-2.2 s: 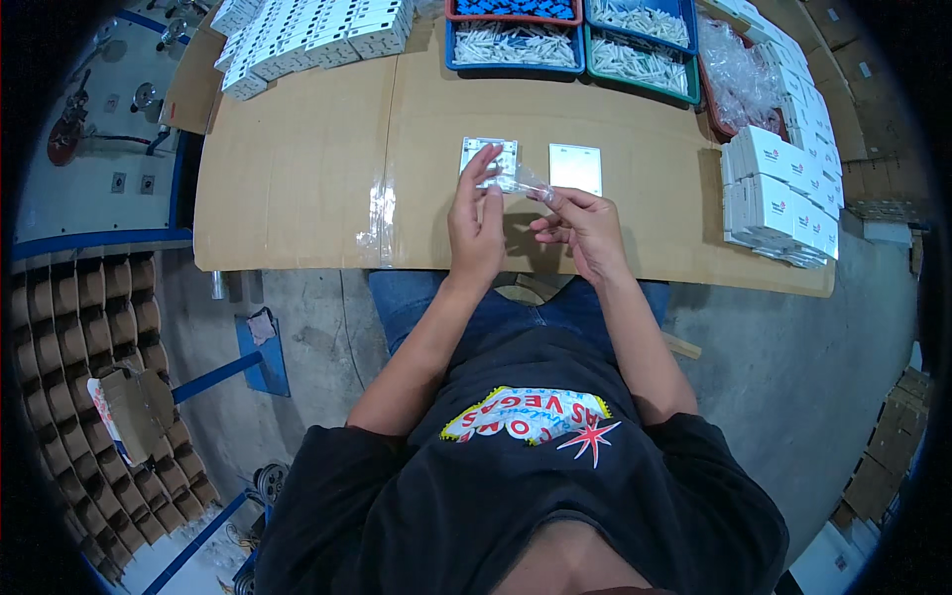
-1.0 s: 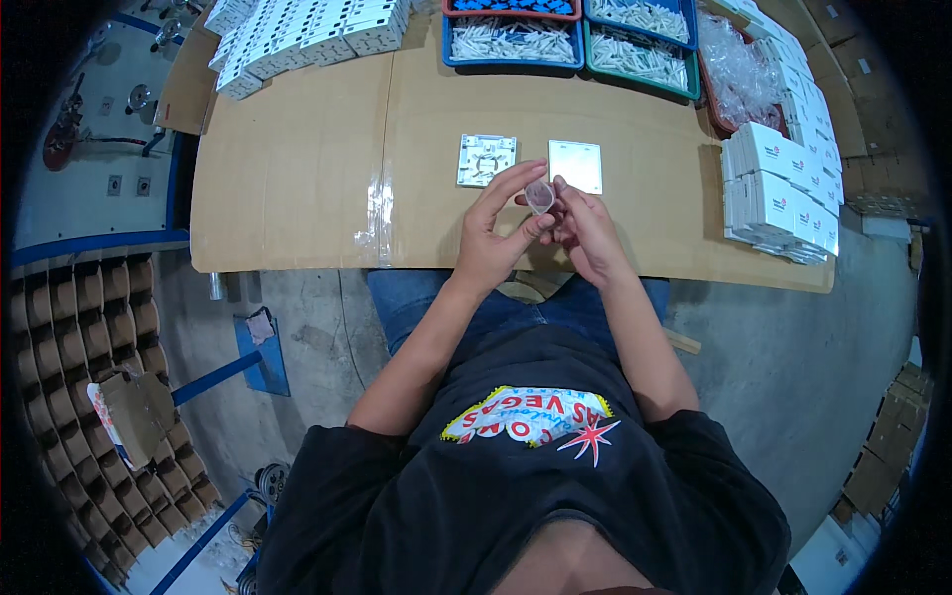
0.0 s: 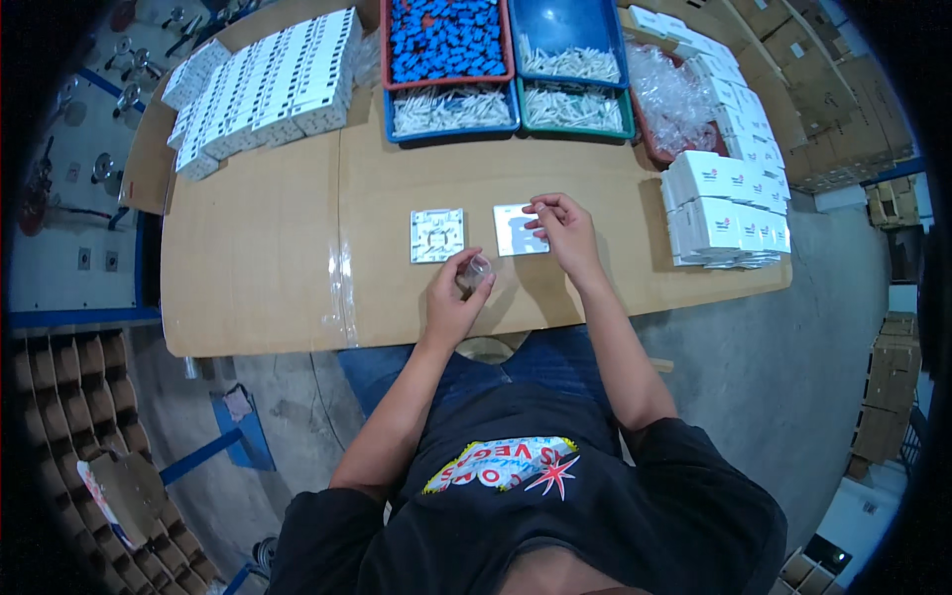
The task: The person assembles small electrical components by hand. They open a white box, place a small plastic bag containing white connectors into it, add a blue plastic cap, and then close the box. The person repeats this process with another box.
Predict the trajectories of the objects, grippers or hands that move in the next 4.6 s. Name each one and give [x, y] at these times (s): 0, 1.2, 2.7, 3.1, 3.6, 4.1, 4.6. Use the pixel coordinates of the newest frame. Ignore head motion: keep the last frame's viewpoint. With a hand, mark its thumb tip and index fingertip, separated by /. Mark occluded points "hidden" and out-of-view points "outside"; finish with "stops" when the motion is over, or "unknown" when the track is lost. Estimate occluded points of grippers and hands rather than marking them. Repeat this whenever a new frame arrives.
right hand: [537, 207]/[530, 203] [565, 66]/[567, 50] [495, 260]/[494, 257] [486, 269]/[480, 260] [485, 266]/[482, 263] stops

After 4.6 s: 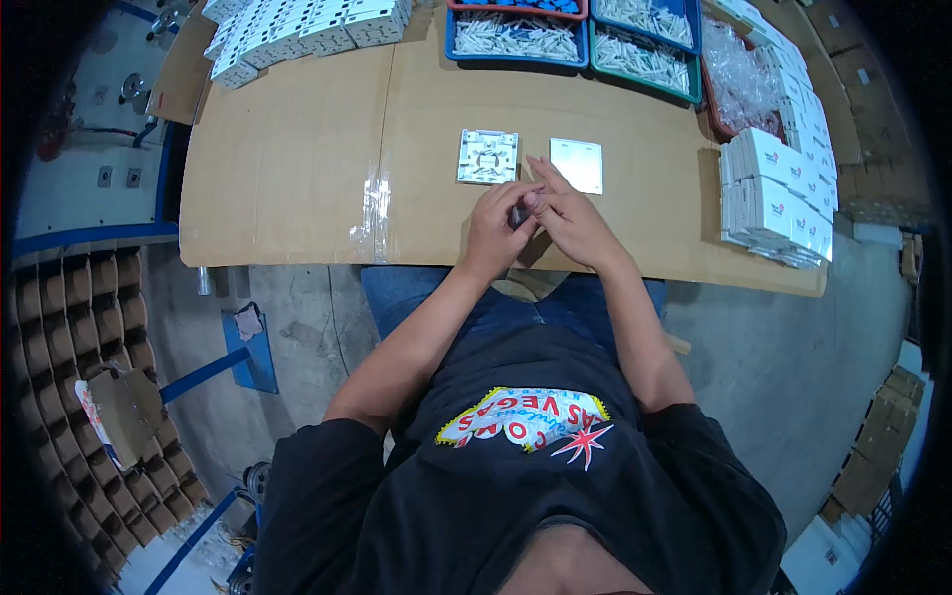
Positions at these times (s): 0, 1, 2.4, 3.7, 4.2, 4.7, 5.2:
small white connector: hidden hidden hidden hidden hidden [643, 62] [606, 121]
right hand: [533, 196]/[527, 200] [564, 38]/[561, 36] [543, 189]/[537, 179] [538, 178]/[532, 192] [643, 77]/[643, 69] [647, 66]/[643, 63] [614, 120]/[611, 113]

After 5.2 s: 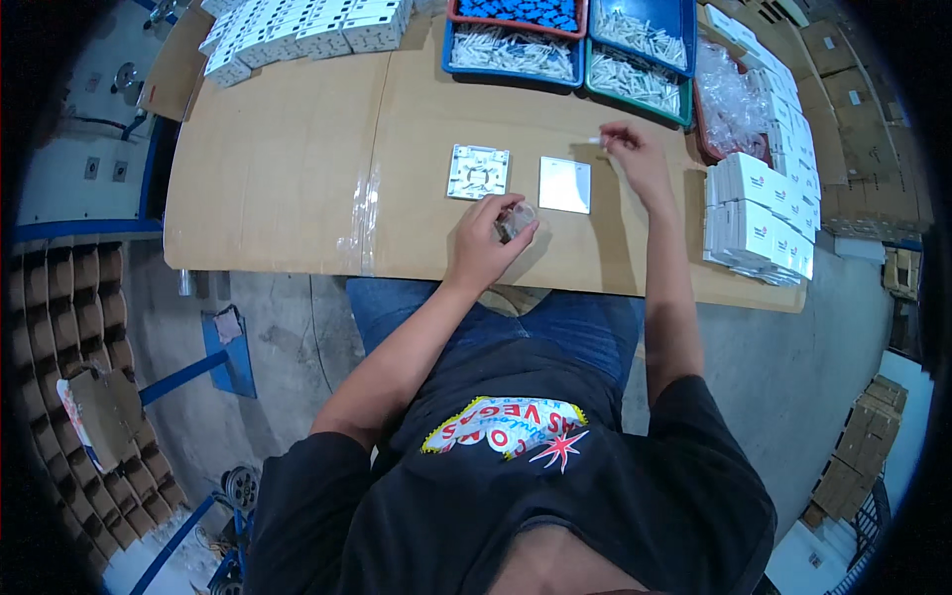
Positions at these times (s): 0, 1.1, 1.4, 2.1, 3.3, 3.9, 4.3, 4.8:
right hand: [604, 139]/[601, 131] [531, 205]/[524, 206] [521, 212]/[518, 211] [544, 157]/[540, 157] [532, 41]/[530, 35] [544, 213]/[543, 207] [539, 216]/[536, 214] [535, 212]/[531, 215]

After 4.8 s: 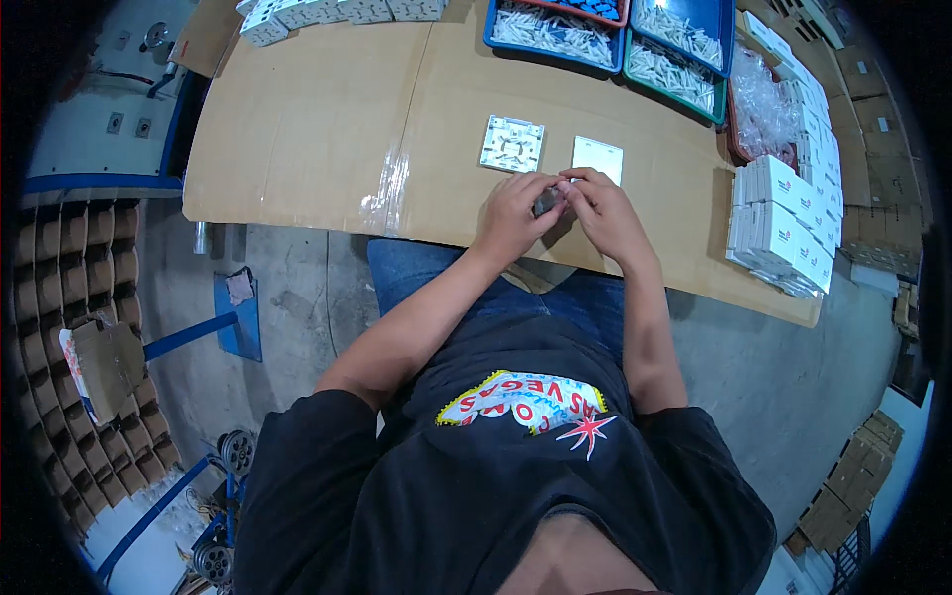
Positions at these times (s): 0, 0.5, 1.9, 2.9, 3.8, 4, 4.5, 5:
small clear plastic bag: [547, 199] [543, 203] [547, 198] [546, 200] [609, 100] [617, 109] [611, 119] [606, 125]
small white connector: hidden hidden hidden [672, 30] [685, 35] [640, 59] [647, 79] hidden
left hand: [561, 207]/[558, 181] [561, 209]/[558, 180] [559, 204]/[553, 181] [559, 207]/[548, 187] [601, 57]/[637, 77] [607, 67]/[648, 88] [586, 78]/[635, 91] [589, 84]/[628, 96]
right hand: [565, 189]/[560, 193] [558, 191]/[550, 191] [620, 129]/[618, 124] [672, 33]/[674, 27] [699, 39]/[703, 33] [664, 54]/[667, 44] [670, 70]/[674, 61] [632, 92]/[631, 87]

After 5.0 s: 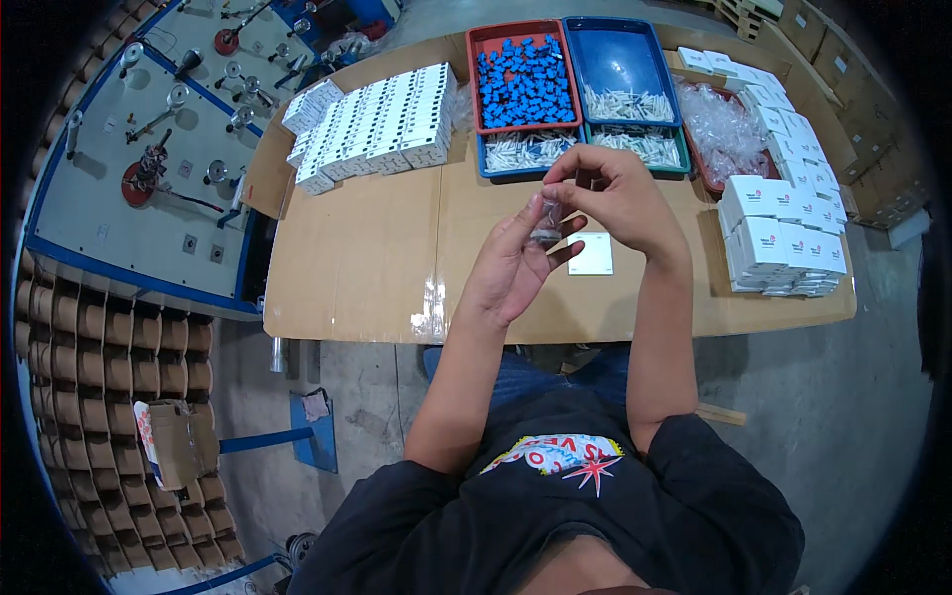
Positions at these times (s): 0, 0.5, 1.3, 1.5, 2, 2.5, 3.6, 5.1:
small clear plastic bag: [547, 220] [551, 226] [535, 203] [519, 197] [510, 197] [508, 197] [503, 206] [505, 206]
left hand: [526, 196]/[562, 192] [536, 200]/[566, 207] [525, 196]/[529, 187] [503, 192]/[507, 182] [495, 192]/[497, 182] [491, 193]/[496, 184] [484, 194]/[487, 185] [482, 194]/[483, 186]
right hand: [552, 190]/[555, 186] [563, 220]/[570, 216] [556, 194]/[554, 171] [550, 192]/[547, 177] [527, 182]/[529, 179] [519, 185]/[518, 179] [507, 191]/[510, 185] [508, 189]/[508, 186]

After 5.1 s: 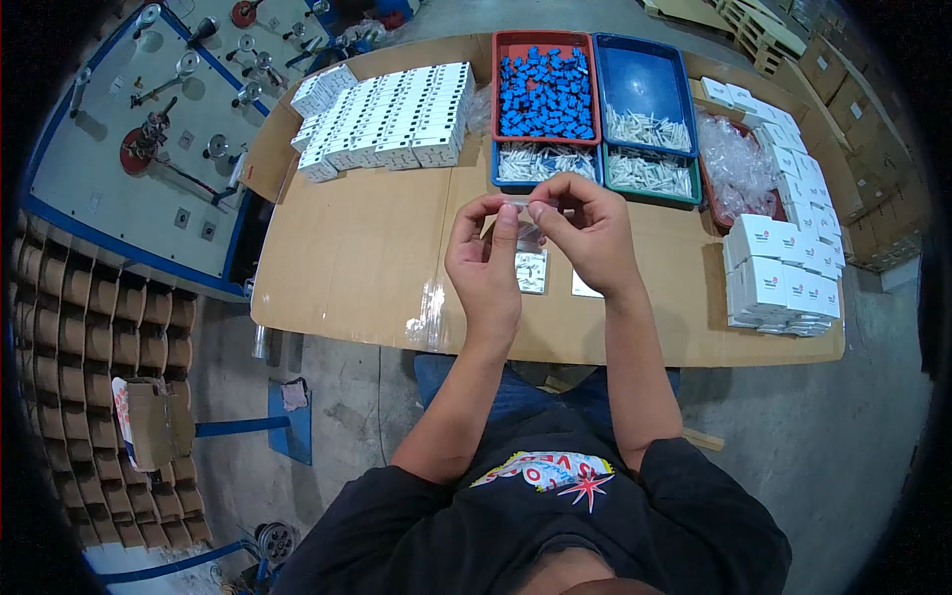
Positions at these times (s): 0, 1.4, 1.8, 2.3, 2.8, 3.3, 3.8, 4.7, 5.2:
small clear plastic bag: [527, 225] [531, 223] [531, 217] [515, 213] [531, 226] [521, 277] [523, 277] [538, 271] [544, 271]
left hand: [506, 210]/[506, 201] [519, 209]/[517, 200] [516, 202]/[518, 193] [522, 201]/[519, 193] [497, 208]/[511, 202] [513, 264]/[511, 260] [517, 272]/[514, 262] [530, 272]/[523, 270] [535, 274]/[525, 272]
right hand: [532, 208]/[532, 204] [532, 211]/[533, 207] [532, 202]/[534, 197] [535, 201]/[536, 198] [552, 219]/[546, 212] [533, 273]/[530, 268] [534, 277]/[533, 273] [555, 276]/[552, 271] [560, 268]/[556, 263]

